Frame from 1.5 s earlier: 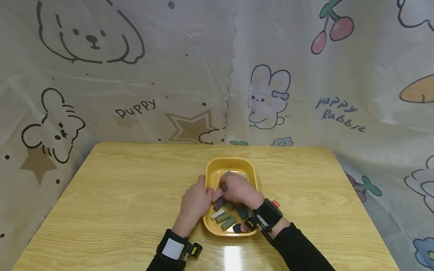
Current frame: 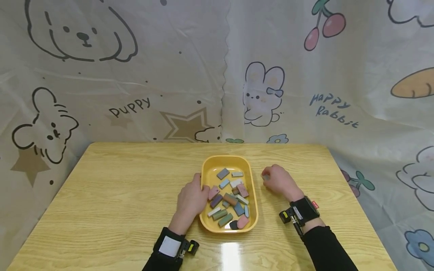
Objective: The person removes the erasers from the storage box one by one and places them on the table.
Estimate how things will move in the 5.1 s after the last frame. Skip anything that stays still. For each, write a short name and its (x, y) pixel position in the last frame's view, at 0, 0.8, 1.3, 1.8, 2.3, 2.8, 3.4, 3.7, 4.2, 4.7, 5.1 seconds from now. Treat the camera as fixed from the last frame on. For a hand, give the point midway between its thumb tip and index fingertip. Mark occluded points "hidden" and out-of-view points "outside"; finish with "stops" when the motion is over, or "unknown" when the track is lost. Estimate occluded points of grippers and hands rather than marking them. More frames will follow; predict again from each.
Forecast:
blue-gray eraser: (222, 174) (216, 170) (228, 161) (240, 152) hidden hidden (268, 170) stops
pink eraser: (213, 193) (213, 193) (213, 193) (213, 193) (213, 193) (213, 193) (213, 193) (213, 193) (224, 179) (235, 166) (276, 173)
right hand: (258, 176) (212, 167) (214, 174) (232, 156) (258, 167) (257, 164) (222, 160) (208, 182) (205, 190) (229, 167) (268, 172)

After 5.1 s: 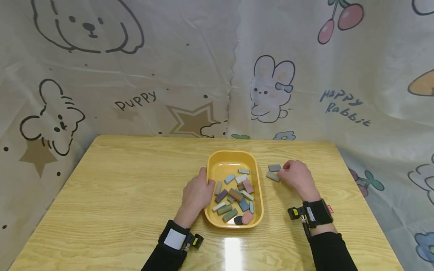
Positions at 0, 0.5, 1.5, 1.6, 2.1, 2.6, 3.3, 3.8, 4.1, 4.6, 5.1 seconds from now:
pink eraser: (283, 171) (285, 173) (291, 178) stops
light blue eraser: (229, 178) (229, 178) (229, 178) (229, 176) (230, 165) (268, 176) (278, 197) (280, 199) stops
brown eraser: (235, 194) (235, 194) (235, 194) (235, 194) (235, 194) (235, 194) (235, 194) (235, 194) (241, 189) (251, 181) (261, 172)
right hand: (275, 170) (280, 171) (220, 172) (221, 175) (223, 170) (257, 177) (268, 194) (235, 179) (224, 185) (223, 190) (252, 178)

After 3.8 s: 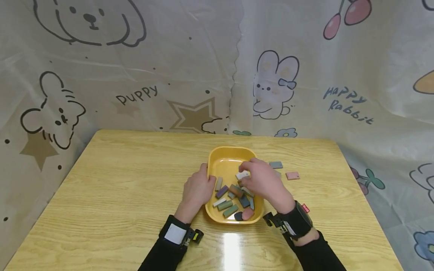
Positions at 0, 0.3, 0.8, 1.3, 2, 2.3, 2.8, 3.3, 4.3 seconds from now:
brown eraser: (236, 190) (241, 186) (251, 178) (263, 169) (277, 179) (284, 183) (295, 191) stops
beige eraser: (218, 184) (218, 184) (218, 184) (218, 184) (218, 184) (218, 184) hidden hidden (280, 188)
right hand: (236, 176) (225, 182) (224, 187) (253, 174) (283, 185) (262, 171) (215, 176) (210, 183) (271, 186)

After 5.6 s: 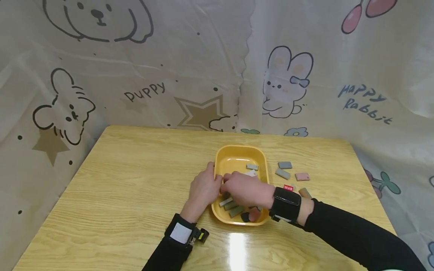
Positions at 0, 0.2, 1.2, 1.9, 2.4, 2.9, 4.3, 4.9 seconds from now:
dark purple eraser: hidden hidden (280, 184) (298, 212) stops
slim white eraser: (226, 202) (226, 202) (226, 202) (226, 202) (226, 202) (226, 202) hidden (285, 212)
right hand: (224, 193) (223, 196) (271, 183) (287, 209) (262, 188) (222, 203) (227, 204) (273, 211)

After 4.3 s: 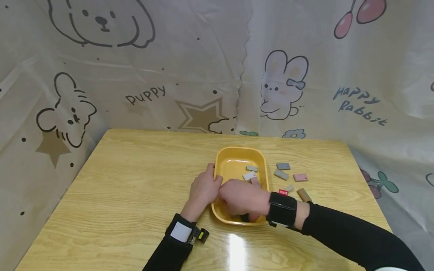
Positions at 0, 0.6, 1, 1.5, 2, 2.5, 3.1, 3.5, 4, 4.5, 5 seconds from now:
slim white eraser: hidden (283, 211) (287, 224) stops
olive green eraser: (233, 204) (233, 204) (233, 204) (233, 204) (233, 204) (242, 195) (251, 185) (257, 179) (284, 180) stops
right hand: (226, 204) (272, 210) (276, 223) (273, 211) (230, 201) (226, 204) (228, 204) (255, 184) (276, 182) (271, 178) (238, 193)

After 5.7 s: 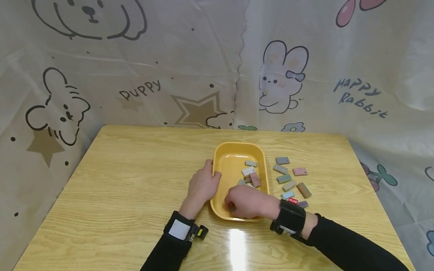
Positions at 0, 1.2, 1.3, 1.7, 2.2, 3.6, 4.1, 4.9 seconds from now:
olive green eraser: (231, 206) (315, 180) (320, 182) stops
small pale blue eraser: (251, 163) (251, 163) (251, 163) (251, 163) (251, 163) (257, 163) (242, 158) (216, 149)
left hand: (212, 165) (212, 165) (212, 165) (212, 165) (212, 165) (252, 157) (253, 162) (214, 150)
right hand: (227, 208) (301, 180) (301, 174) (277, 160) (256, 160) stops

